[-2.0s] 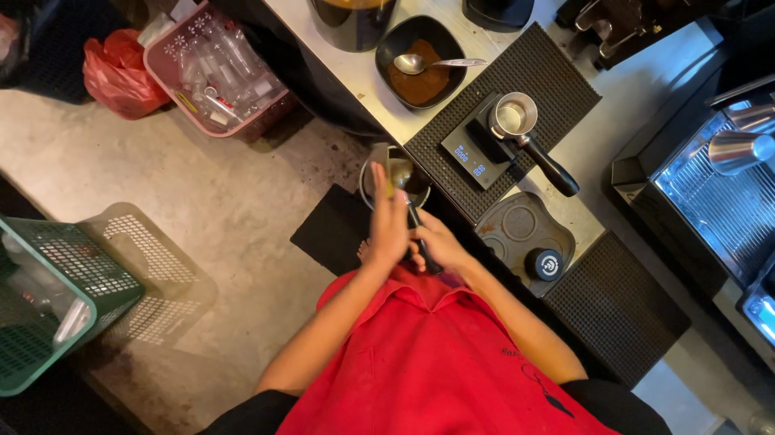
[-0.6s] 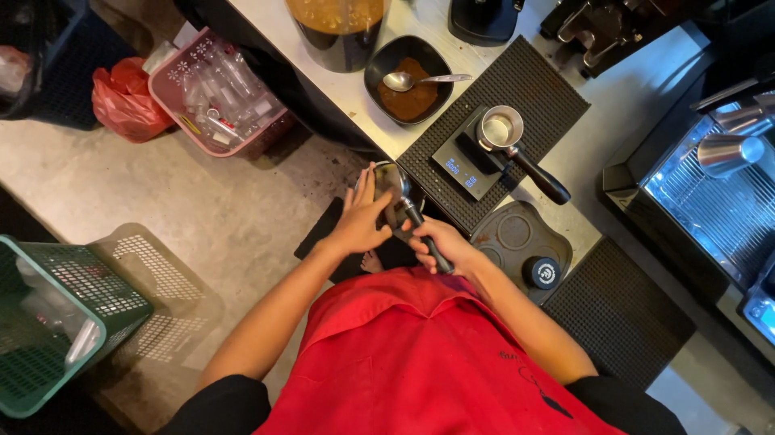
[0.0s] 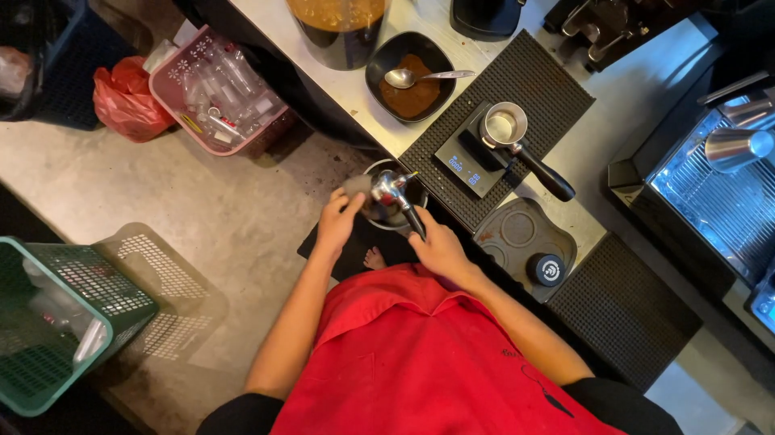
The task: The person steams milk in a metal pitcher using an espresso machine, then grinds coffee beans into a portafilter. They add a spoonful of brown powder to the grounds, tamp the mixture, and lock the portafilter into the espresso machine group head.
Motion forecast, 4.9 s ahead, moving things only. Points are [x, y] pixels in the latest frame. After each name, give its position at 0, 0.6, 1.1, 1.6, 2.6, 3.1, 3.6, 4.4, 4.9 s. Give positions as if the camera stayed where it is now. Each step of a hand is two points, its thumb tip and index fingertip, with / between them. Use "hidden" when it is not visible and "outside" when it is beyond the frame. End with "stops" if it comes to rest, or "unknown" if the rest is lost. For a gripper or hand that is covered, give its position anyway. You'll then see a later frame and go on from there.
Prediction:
spouted steel portafilter with black handle: [403, 204] [404, 209] [489, 257] [635, 306] stops
portafilter with wide steel rim and black handle: [517, 149] [517, 149] [517, 149] [517, 149] [517, 149] [519, 148] [575, 65] [576, 52] [576, 52]
left hand: [366, 191]/[358, 198] [303, 204]/[304, 209] [462, 235]/[470, 224] [617, 325]/[627, 298] [463, 189]/[475, 184] [426, 167]/[429, 161] [433, 160]/[423, 161] [436, 159]/[424, 160] [431, 152]/[425, 160]
right hand: [413, 235]/[412, 208] [413, 234]/[412, 206] [488, 284]/[480, 274] [622, 337]/[649, 316] [569, 163]/[581, 148] [533, 147]/[529, 174] [568, 78]/[549, 92] [558, 150]/[557, 141] [492, 198]/[502, 182]

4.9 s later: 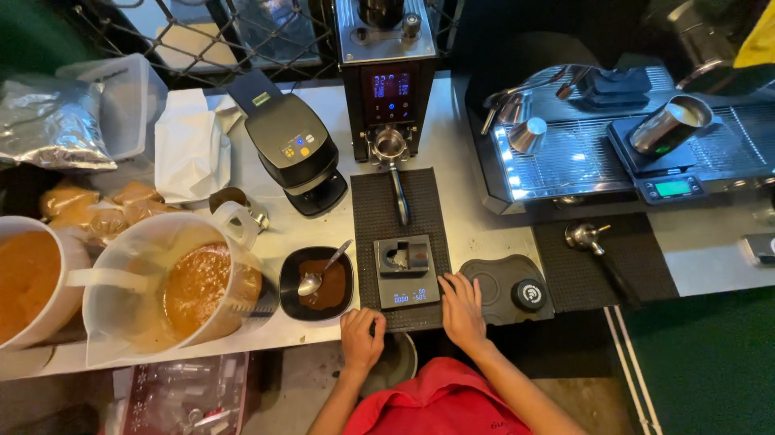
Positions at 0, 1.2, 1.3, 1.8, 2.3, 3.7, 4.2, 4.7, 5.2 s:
left hand: [380, 317]/[381, 324] [398, 330]/[394, 342] [418, 339]/[408, 356] [572, 323]/[580, 324] [619, 282]/[605, 253] [613, 278]/[587, 249] [612, 270]/[582, 246] [602, 258]/[603, 276] [605, 264]/[600, 285]
right hand: [447, 296]/[440, 279] [444, 295]/[441, 277] [451, 296]/[449, 278] [596, 313]/[595, 301] [666, 318]/[662, 310] [631, 265]/[637, 233] [645, 270]/[643, 237] [650, 254]/[640, 245] [674, 248]/[665, 270]

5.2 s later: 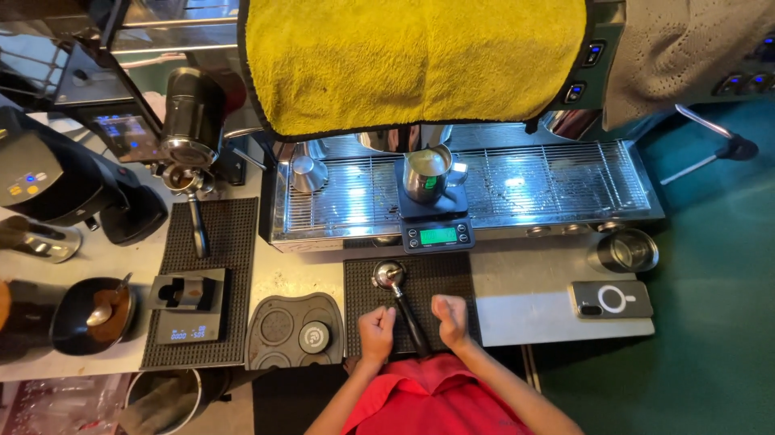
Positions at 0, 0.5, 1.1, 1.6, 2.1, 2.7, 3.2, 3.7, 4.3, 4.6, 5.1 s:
left hand: [391, 309]/[379, 331] [400, 318]/[382, 336] [388, 316]/[381, 331] [399, 308]/[392, 329] [408, 310]/[399, 330] [404, 310]/[395, 327] [405, 306]/[393, 327] [400, 308]/[387, 326] [400, 313]/[372, 281] stops
right hand: [442, 299]/[445, 319] [427, 299]/[439, 319] [430, 298]/[441, 316] [427, 301]/[439, 320] [436, 295]/[447, 314] [440, 291]/[443, 314] [426, 297]/[439, 317] [426, 297]/[431, 308] [425, 308]/[431, 278] [425, 301]/[433, 269] [396, 318]/[408, 302]

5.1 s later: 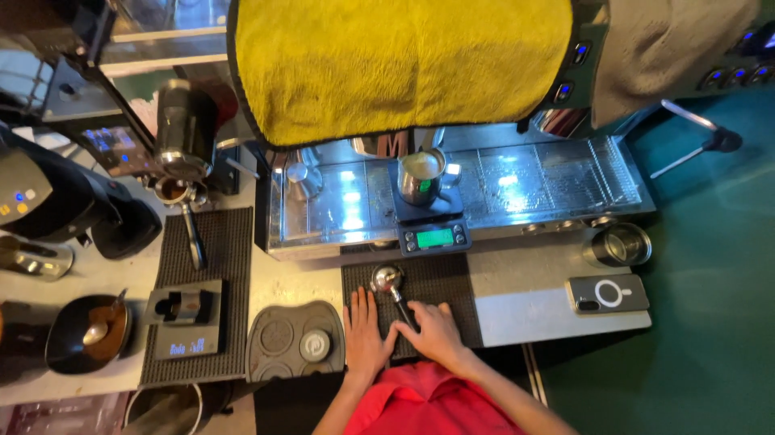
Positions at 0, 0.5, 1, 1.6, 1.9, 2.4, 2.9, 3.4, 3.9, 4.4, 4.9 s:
spouted steel portafilter with black handle: [397, 296] [432, 286] [441, 289] stops
left hand: [397, 321]/[370, 291] [397, 319]/[370, 291] [392, 318]/[376, 291] [398, 316]/[393, 297] [397, 314]/[389, 336] [387, 310]/[379, 333] [388, 313]/[378, 329] [383, 314]/[381, 328] [383, 315]/[382, 328] [390, 317]/[388, 329] [384, 334]/[383, 348]
right hand: [397, 323]/[408, 307] [433, 311]/[442, 304] [443, 302]/[448, 316] [427, 290]/[423, 318] [414, 298]/[415, 324] [420, 288]/[412, 317] [390, 299]/[397, 319] [384, 304]/[394, 318] [385, 303]/[394, 318] [391, 306]/[396, 326] [387, 330]/[396, 343]

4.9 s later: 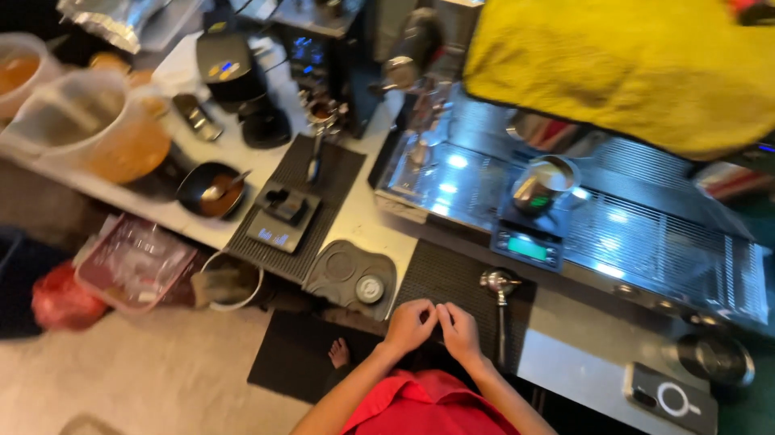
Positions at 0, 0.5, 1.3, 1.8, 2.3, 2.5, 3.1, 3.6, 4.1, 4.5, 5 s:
portafilter with wide steel rim and black handle: [320, 134] [320, 134] [320, 134] [320, 134] [320, 134] [320, 134] [321, 132] [306, 124] [308, 126] [302, 123] [313, 130]
left hand: [437, 309]/[430, 321] [297, 313]/[295, 307] [228, 261]/[226, 248] [251, 238]/[240, 203] [244, 257]/[247, 208] stops
right hand: [441, 308]/[442, 324] [316, 302]/[315, 304] [281, 247]/[287, 235] [295, 233]/[310, 217] [295, 235]/[316, 223] [303, 233]/[316, 222] [312, 153]/[321, 153] [297, 143]/[302, 148] [294, 143]/[317, 149] [290, 141]/[296, 146] [297, 147]/[319, 150]

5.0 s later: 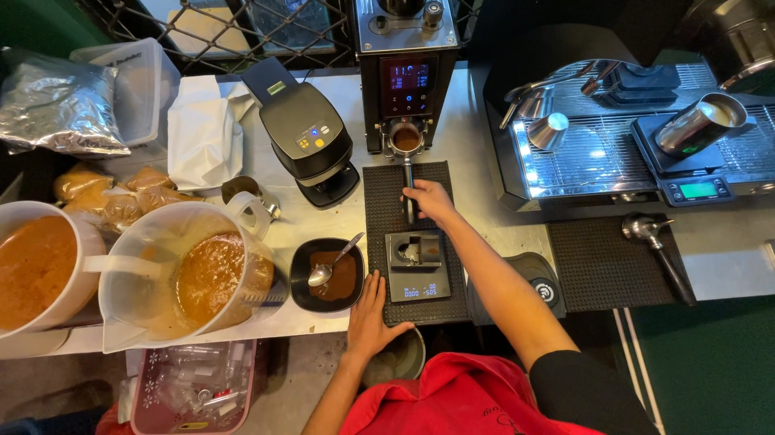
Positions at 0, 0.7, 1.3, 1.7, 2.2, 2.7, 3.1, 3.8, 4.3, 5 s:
right hand: [405, 188]/[413, 180] [418, 182]/[418, 178] [460, 279]/[456, 260] [460, 280]/[449, 267] stops

